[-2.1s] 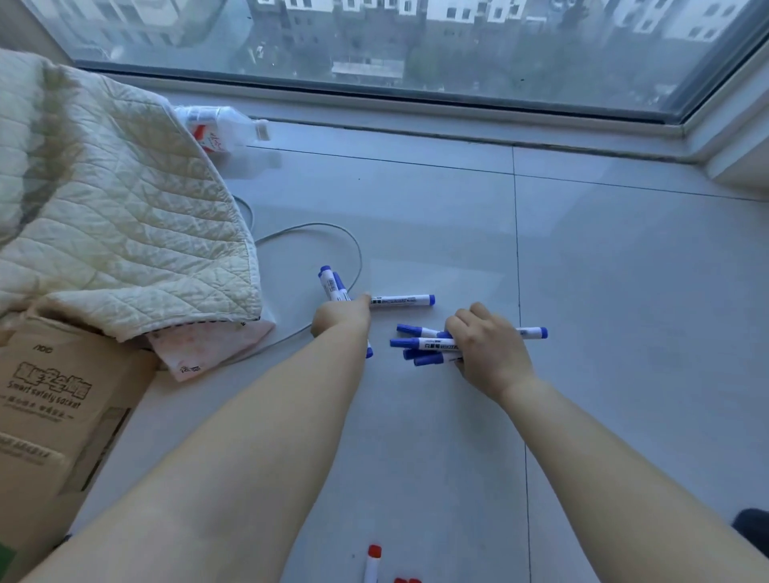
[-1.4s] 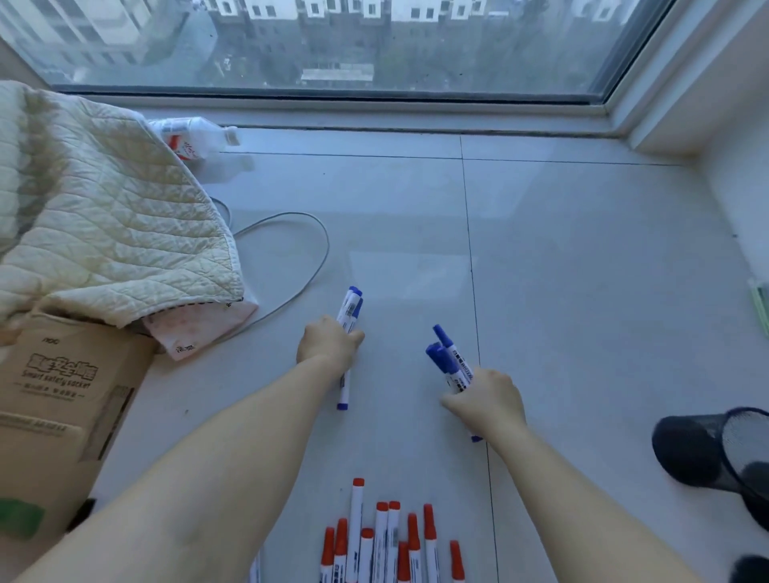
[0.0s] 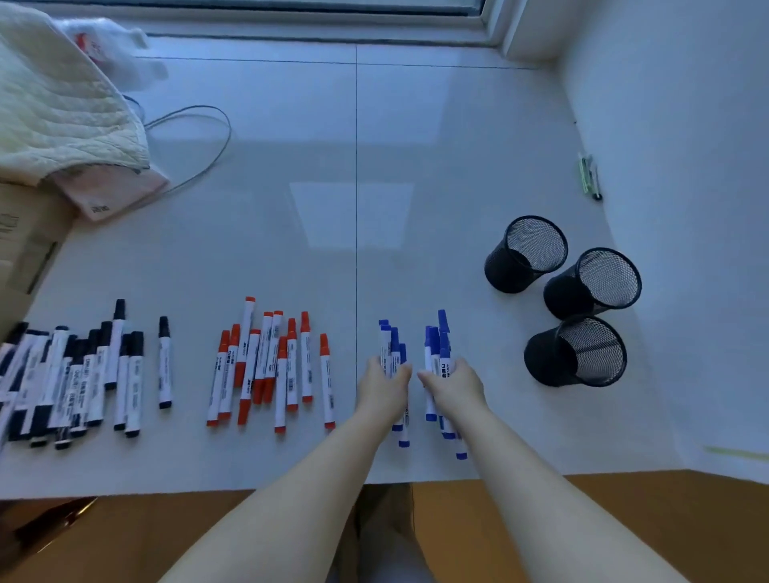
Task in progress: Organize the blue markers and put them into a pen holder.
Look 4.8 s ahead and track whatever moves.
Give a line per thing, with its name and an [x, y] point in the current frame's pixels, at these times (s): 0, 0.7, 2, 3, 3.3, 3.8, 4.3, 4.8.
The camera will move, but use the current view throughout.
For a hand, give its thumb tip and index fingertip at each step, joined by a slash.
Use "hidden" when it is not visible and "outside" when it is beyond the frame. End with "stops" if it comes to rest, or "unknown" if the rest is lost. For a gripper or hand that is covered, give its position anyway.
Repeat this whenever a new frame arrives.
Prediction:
black mesh pen holder: [525, 254] [525, 254] [528, 253] [428, 248] [290, 228] [212, 202] [205, 208] [205, 208]
black mesh pen holder: [576, 352] [576, 352] [571, 345] [505, 299] [379, 243] [311, 212] [304, 207] [304, 207]
left hand: [405, 359]/[387, 356] [392, 373]/[368, 337] [526, 282]/[533, 227] [445, 260]/[443, 206] [309, 237]/[295, 181] [231, 217]/[217, 163] [234, 210]/[211, 157] [372, 296]/[374, 266]
right hand: [418, 369]/[435, 363] [425, 369]/[458, 342] [551, 352]/[616, 322] [487, 297]/[547, 268] [358, 244]/[407, 201] [289, 222]/[325, 173] [280, 201]/[328, 159] [495, 255]/[515, 231]

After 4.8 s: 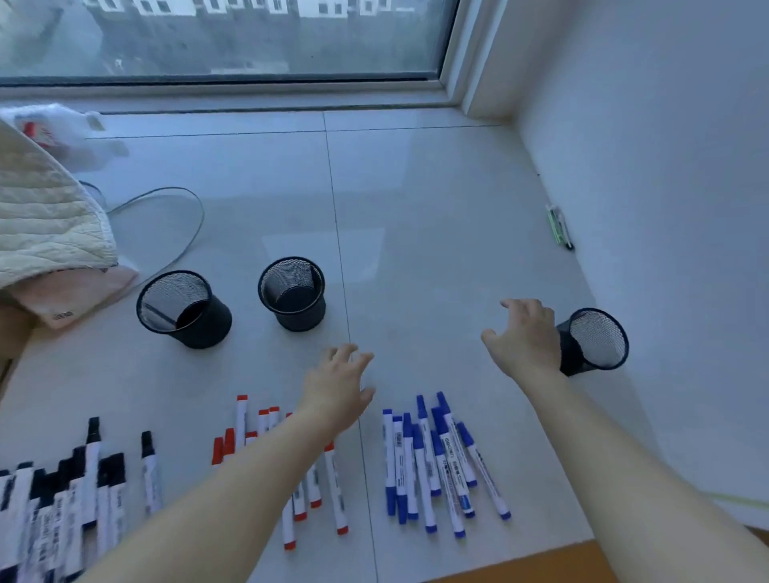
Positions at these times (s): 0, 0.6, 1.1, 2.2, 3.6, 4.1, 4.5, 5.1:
black mesh pen holder: [589, 341] [555, 334] [419, 308] [402, 298] stops
bunch of blue markers: [399, 466] [399, 466] [399, 466] [399, 466] [377, 451] [366, 440] [359, 376] [360, 249]
bunch of blue markers: [460, 456] [460, 456] [460, 456] [460, 456] [456, 419] [479, 417] [468, 301] [443, 235]
left hand: [374, 379]/[370, 345] [376, 385]/[366, 339] [352, 398]/[345, 350] [408, 444]/[369, 429] [390, 435]/[371, 442] [382, 426]/[368, 442] [371, 362]/[378, 389] [379, 224]/[375, 259]
right hand: [491, 327]/[506, 299] [546, 339]/[561, 299] [409, 325]/[413, 277] [477, 443]/[501, 428] [458, 431]/[472, 431] [476, 424]/[479, 421] [454, 307]/[459, 305] [426, 223]/[422, 230]

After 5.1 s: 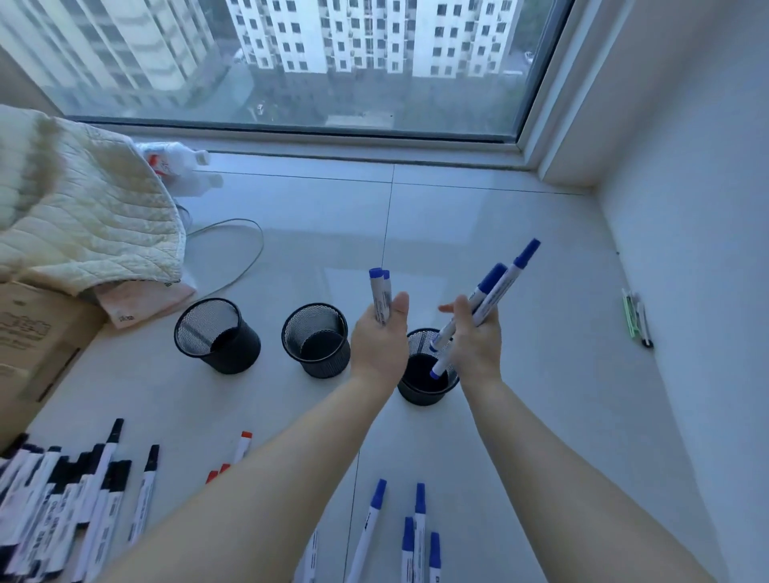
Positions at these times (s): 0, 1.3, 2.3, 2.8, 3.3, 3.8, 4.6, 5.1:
bunch of blue markers: [382, 310] [405, 349] [410, 354] stops
bunch of blue markers: [481, 308] [437, 350] stops
pair of blue markers: [387, 543] [387, 543] [387, 543] [382, 524] [375, 508] [372, 389] [391, 349] [411, 374]
pair of blue markers: [427, 547] [427, 547] [427, 547] [419, 540] [441, 532] [503, 349] [450, 357] [456, 370]
left hand: [404, 289]/[393, 324] [410, 320]/[409, 330] [402, 552]/[368, 508] [394, 534]/[366, 513] [381, 513]/[367, 509] [385, 368]/[391, 398] [390, 321]/[409, 346] [429, 358]/[419, 362]
right hand: [461, 293]/[458, 298] [447, 332]/[450, 326] [433, 573]/outside [410, 529]/[435, 530] [430, 528]/[440, 535] [491, 330]/[485, 356] [452, 344]/[457, 338] [453, 358]/[453, 359]

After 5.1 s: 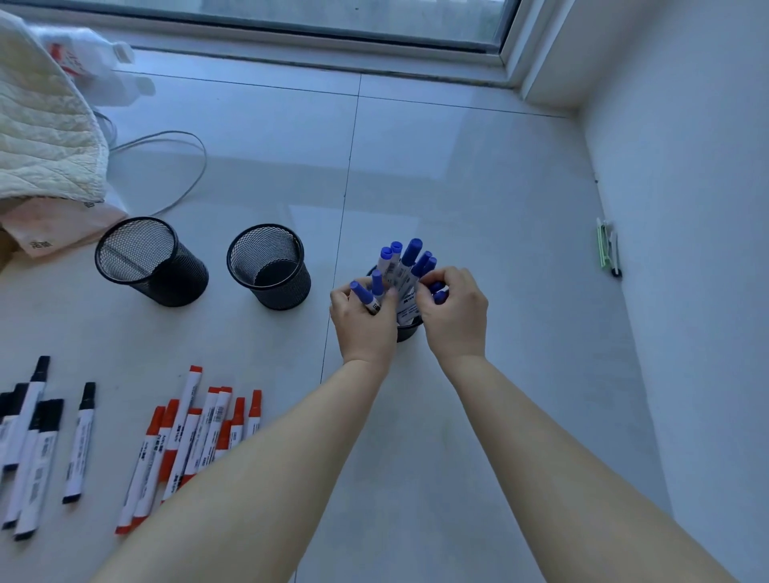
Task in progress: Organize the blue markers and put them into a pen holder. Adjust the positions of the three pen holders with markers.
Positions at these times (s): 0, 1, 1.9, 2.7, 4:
bunch of red markers: [147, 466] [147, 466] [160, 443] [137, 404] [221, 231]
bunch of red markers: [248, 416] [248, 416] [262, 441] [282, 406] [310, 279]
left hand: [394, 285]/[383, 287] [188, 419]/[191, 401] [170, 429]/[152, 419] [142, 386]/[136, 395] [226, 183]/[225, 221]
right hand: [420, 284]/[420, 285] [286, 435]/[275, 436] [245, 442]/[285, 434] [275, 414]/[275, 426] [294, 267]/[297, 276]

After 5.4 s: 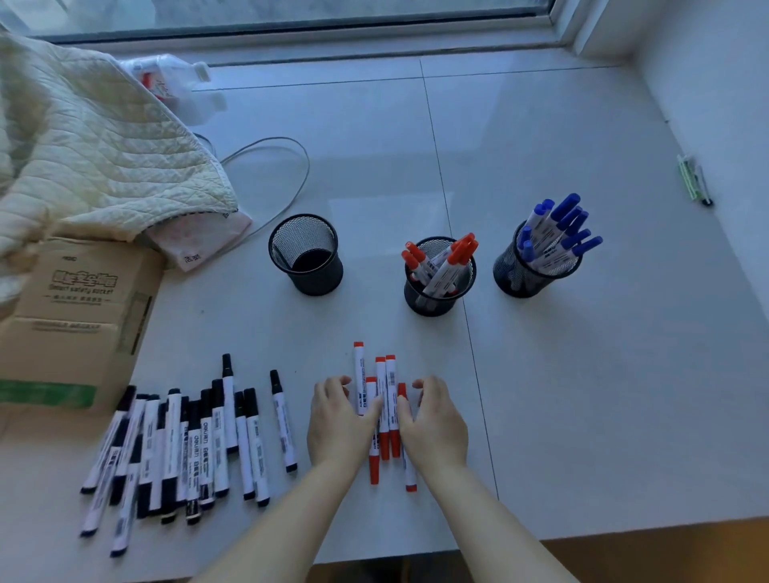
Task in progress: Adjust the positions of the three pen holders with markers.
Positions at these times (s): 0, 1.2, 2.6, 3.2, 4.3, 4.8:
bunch of red markers: [370, 409] [365, 380] [406, 231] [423, 268] [434, 271] [434, 271]
pair of red markers: [400, 422] [408, 381] [472, 268] [469, 272] [459, 275] [466, 279]
left hand: [377, 392]/[344, 379] [367, 391]/[345, 384] [427, 220]/[426, 246] [438, 260]/[419, 256] [433, 249]/[425, 220] [326, 386]/[325, 371]
right hand: [403, 392]/[415, 384] [404, 382]/[420, 377] [468, 243]/[469, 239] [468, 255]/[468, 239] [475, 261]/[475, 238] [397, 376]/[390, 354]

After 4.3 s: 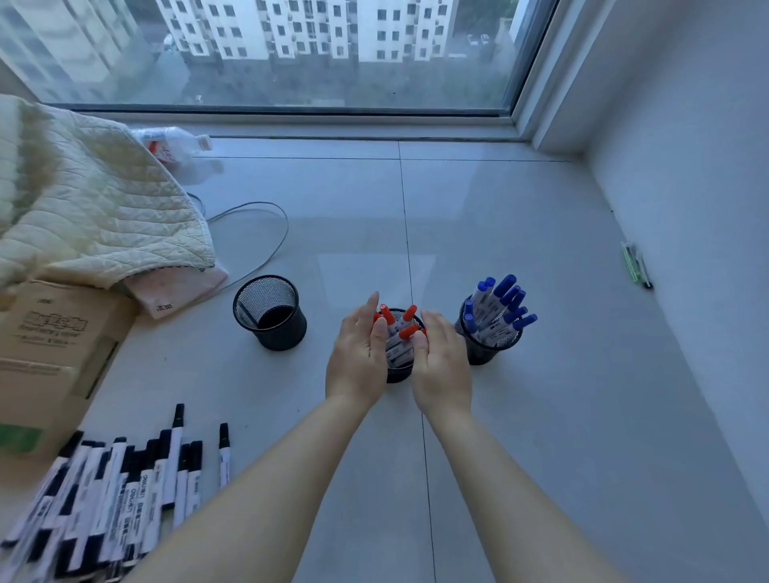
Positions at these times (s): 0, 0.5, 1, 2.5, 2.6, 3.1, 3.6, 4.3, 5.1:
bunch of black markers: [165, 475] [165, 475] [165, 475] [190, 471] [192, 471] [187, 438] [192, 321] [198, 292] [227, 353]
bunch of black markers: [201, 471] [201, 471] [201, 471] [270, 475] [271, 477] [284, 410] [294, 262] [276, 324] [265, 342]
left hand: [380, 317]/[377, 290] [267, 445]/[270, 429] [131, 501]/[139, 477] [182, 474]/[177, 461] [181, 475]/[177, 464] [200, 418]/[199, 418] [211, 304]/[200, 316] [213, 270]/[208, 284] [235, 338]/[227, 334]
right hand: [419, 330]/[423, 308] [334, 438]/[330, 416] [227, 489]/[233, 468] [270, 487]/[283, 473] [270, 494]/[281, 484] [277, 409]/[276, 410] [281, 245]/[277, 256] [257, 318]/[262, 326] [259, 325]/[259, 330]

